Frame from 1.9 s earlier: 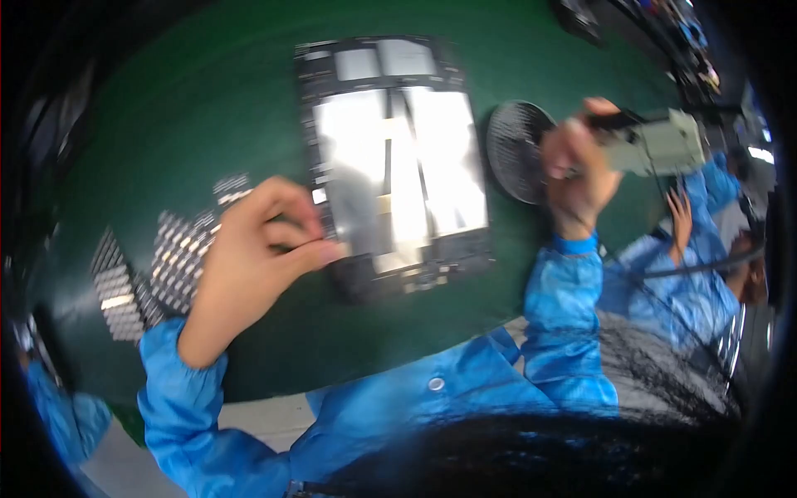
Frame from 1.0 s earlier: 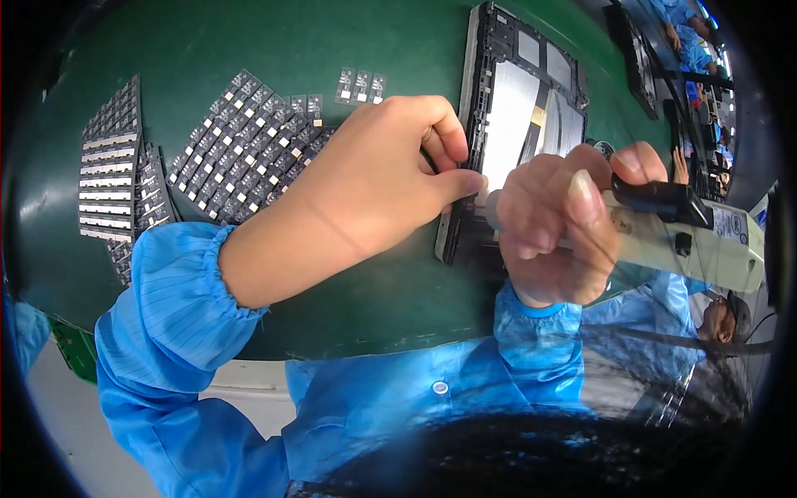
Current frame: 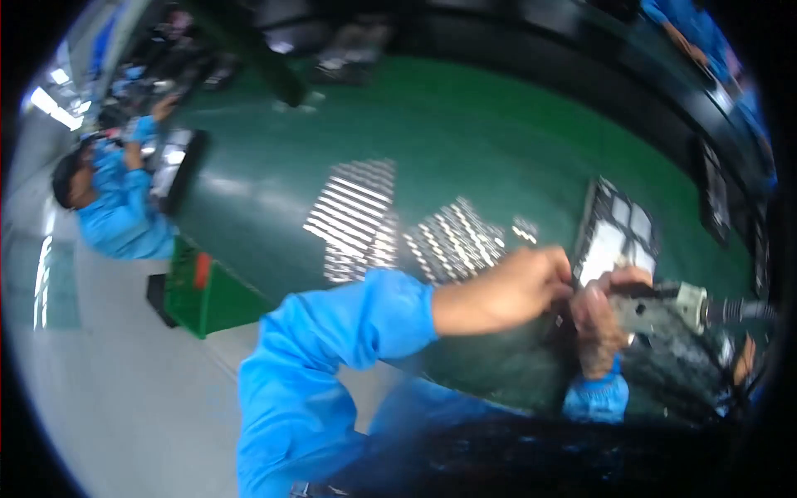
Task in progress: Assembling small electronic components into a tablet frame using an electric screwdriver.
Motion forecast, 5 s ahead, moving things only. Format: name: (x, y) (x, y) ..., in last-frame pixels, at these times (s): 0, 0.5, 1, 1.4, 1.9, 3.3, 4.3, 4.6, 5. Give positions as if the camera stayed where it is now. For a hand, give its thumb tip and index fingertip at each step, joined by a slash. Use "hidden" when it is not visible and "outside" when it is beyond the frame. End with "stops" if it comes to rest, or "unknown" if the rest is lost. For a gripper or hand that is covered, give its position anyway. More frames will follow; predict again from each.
cream electric screwdriver: (650, 311) (730, 331) (742, 330) (741, 329) (734, 315) (729, 325) (732, 303) (716, 304) (710, 305)
black tablet frame with silver panel: (613, 251) (591, 253) (564, 99) (582, 104) (559, 99) stops
black tablet frame with silver panel: (715, 189) (715, 189) (715, 189) (715, 189) (704, 197) (622, 266) stops
small circuit board: hidden hidden hidden hidden hidden (558, 243) (547, 229) (604, 276) (598, 293)
left hand: (559, 288)/(564, 274) (564, 325)/(557, 273) (568, 113)/(548, 106) (611, 136)/(595, 91) (690, 190)/(688, 161) (564, 307)/(572, 265) (534, 220)/(531, 208) (585, 276)/(593, 269) (585, 291)/(587, 282)
right hand: (593, 292)/(615, 278) (704, 306)/(711, 291) (738, 308)/(734, 292) (735, 305)/(730, 291) (716, 299)/(714, 283) (718, 311)/(713, 290) (722, 288)/(712, 261) (699, 293)/(682, 263) (705, 297)/(688, 262)

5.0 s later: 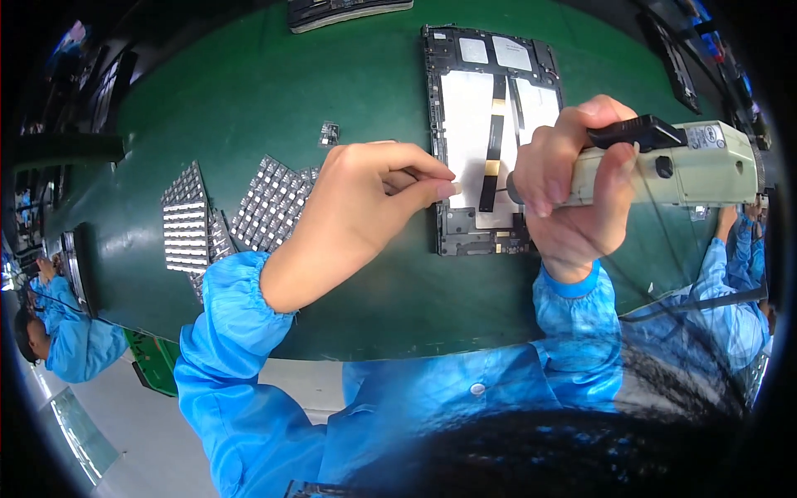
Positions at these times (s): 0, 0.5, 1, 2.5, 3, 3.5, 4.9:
cream electric screwdriver: (654, 172) (631, 152) (585, 138) (583, 145) (575, 152) (579, 166) (585, 188)
small circuit board: (455, 187) (449, 192) (448, 197) (452, 195) (451, 197) (446, 192) (452, 214)
left hand: (439, 189)/(440, 176) (440, 193)/(425, 167) (439, 197)/(421, 174) (442, 201)/(422, 167) (439, 205)/(423, 169) (441, 216)/(428, 174) (436, 217)/(429, 200)
right hand: (637, 158)/(577, 101) (569, 114)/(524, 84) (493, 97)/(484, 83) (522, 116)/(491, 84) (513, 119)/(484, 91) (561, 141)/(511, 95) (609, 222)/(537, 119)

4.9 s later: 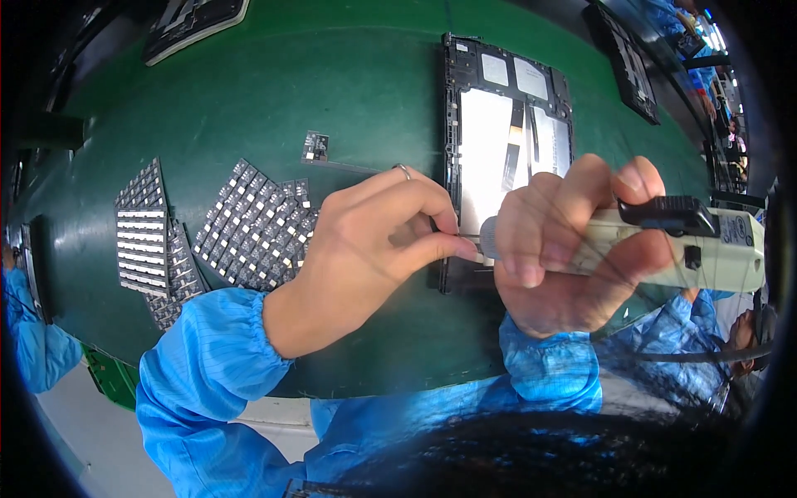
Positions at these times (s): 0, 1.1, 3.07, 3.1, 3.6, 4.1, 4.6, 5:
cream electric screwdriver: (660, 245) (663, 224) (689, 185) (710, 209) (691, 221) (686, 213) (694, 222) (684, 232)
small circuit board: (464, 243) (459, 228) hidden hidden (416, 233) (416, 233) hidden hidden
left hand: (447, 245)/(443, 227) (449, 243)/(429, 207) (444, 229)/(432, 175) (441, 231)/(428, 176) (428, 234)/(414, 177) (428, 232)/(418, 173) (459, 232)/(440, 178) (468, 220)/(452, 177)
right hand: (671, 276)/(627, 169) (637, 207)/(594, 136) (602, 163)/(594, 124) (639, 172)/(632, 127) (655, 189)/(656, 176) (648, 182)/(649, 169) (664, 193)/(663, 180) (625, 204)/(618, 157)

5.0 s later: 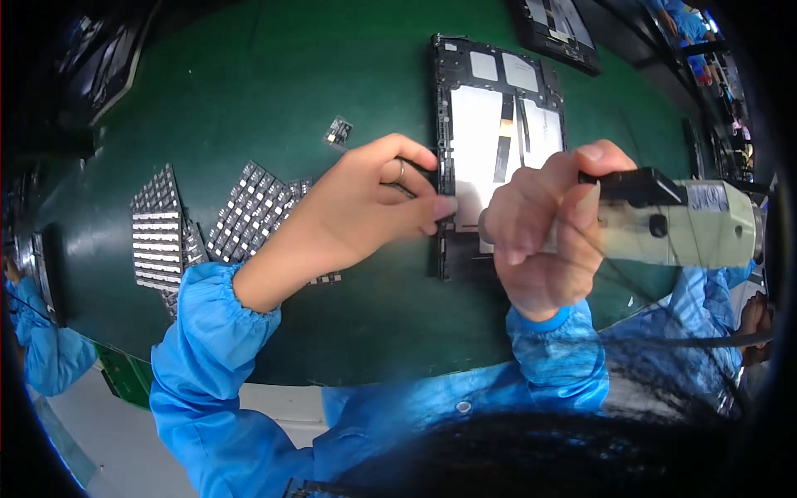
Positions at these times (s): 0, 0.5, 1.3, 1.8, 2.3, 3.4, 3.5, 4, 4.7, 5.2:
cream electric screwdriver: (654, 224) (610, 228) (615, 224) (623, 248) (678, 254) (719, 235) (719, 235) (711, 217) (699, 211) (700, 215)
black tablet frame with silver panel: (502, 156) (502, 156) (502, 156) (502, 156) (503, 154) outside outside (219, 1) stops
black tablet frame with silver panel: (557, 27) (557, 27) (557, 27) (557, 27) (557, 27) (557, 27) (557, 27) outside (505, 59) (493, 161)
left hand: (446, 212)/(433, 170) (447, 211)/(436, 173) (447, 211)/(438, 172) (450, 212)/(434, 175) (457, 259)/(430, 182) outside (224, 0)/(224, 6) (433, 3)/outside (418, 99)/(407, 72) (441, 289)/(403, 218)
right hand: (585, 196)/(581, 148) (564, 197)/(553, 150) (525, 198)/(535, 168) (515, 223)/(536, 187) (632, 218)/(629, 175) (694, 212)/(692, 192) (692, 215)/(689, 195) (673, 200)/(673, 182) (661, 193)/(661, 173) (657, 194)/(660, 177)

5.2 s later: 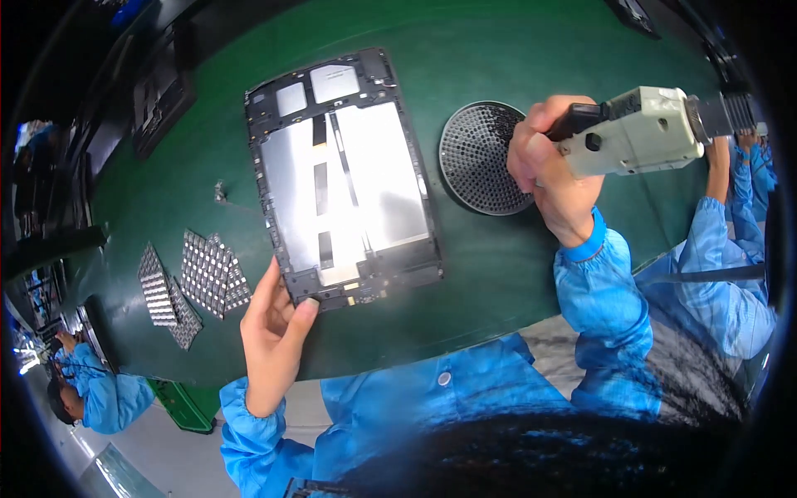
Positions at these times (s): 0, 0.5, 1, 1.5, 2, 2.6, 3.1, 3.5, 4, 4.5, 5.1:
cream electric screwdriver: (623, 137) (653, 153) (617, 174) (360, 196) (289, 247) (222, 281) (225, 290) (230, 292) (238, 295) (252, 283) (226, 277)
small circuit board: (222, 192) (223, 197) (225, 204) (290, 248) (313, 257) (303, 266) stops
left hand: (313, 303)/(283, 253) (222, 205)/(218, 187) (217, 213)/(214, 200) (276, 255)/(280, 239) (297, 266)/(297, 248) (298, 273)/(283, 245) (296, 276)/(282, 250) (297, 277)/(282, 251) (296, 279)/(282, 254) (296, 280)/(283, 255) (298, 273)/(285, 250)
right hand: (527, 138)/(538, 112) (600, 139)/(580, 111) (575, 163)/(518, 52) (323, 152)/(268, 105) (274, 213)/(244, 160) (222, 252)/(212, 225) (225, 265)/(216, 238) (227, 273)/(219, 245) (232, 278)/(225, 249) (237, 280)/(246, 244) (210, 291)/(233, 236)

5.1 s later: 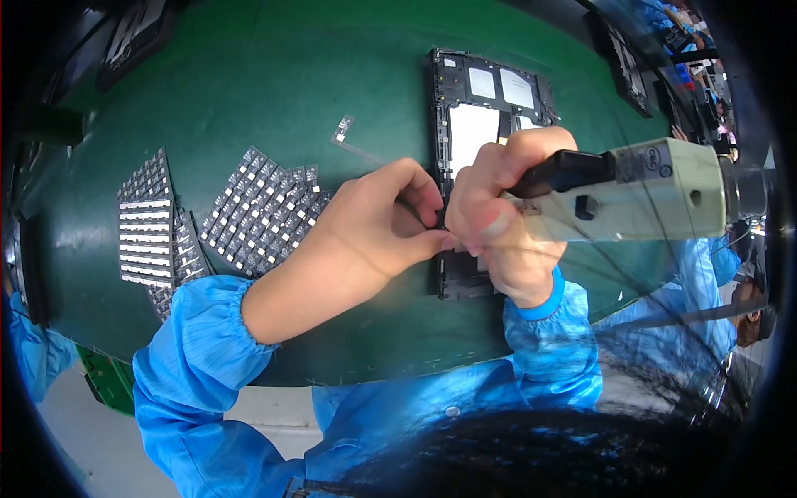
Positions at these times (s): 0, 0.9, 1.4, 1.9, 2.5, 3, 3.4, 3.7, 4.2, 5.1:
cream electric screwdriver: (610, 197) (736, 219) (714, 230) (700, 222) (701, 223) (714, 234) (726, 281) (703, 298) (633, 268) (631, 264)
left hand: (448, 239)/(429, 209) (440, 240)/(428, 207) (425, 245)/(416, 207) (421, 246)/(412, 204) (420, 243)/(413, 203) (430, 240)/(419, 204) (459, 233)/(443, 209) (464, 228)/(444, 211) (459, 231)/(440, 213) (459, 234)/(442, 218)
right hand: (469, 216)/(507, 157) (726, 251)/(704, 180) (696, 208)/(687, 179) (665, 197)/(664, 167) (666, 198)/(664, 179) (702, 214)/(694, 169) (717, 278)/(724, 178) (644, 266)/(687, 147) (542, 227)/(591, 141) (550, 223)/(583, 149)

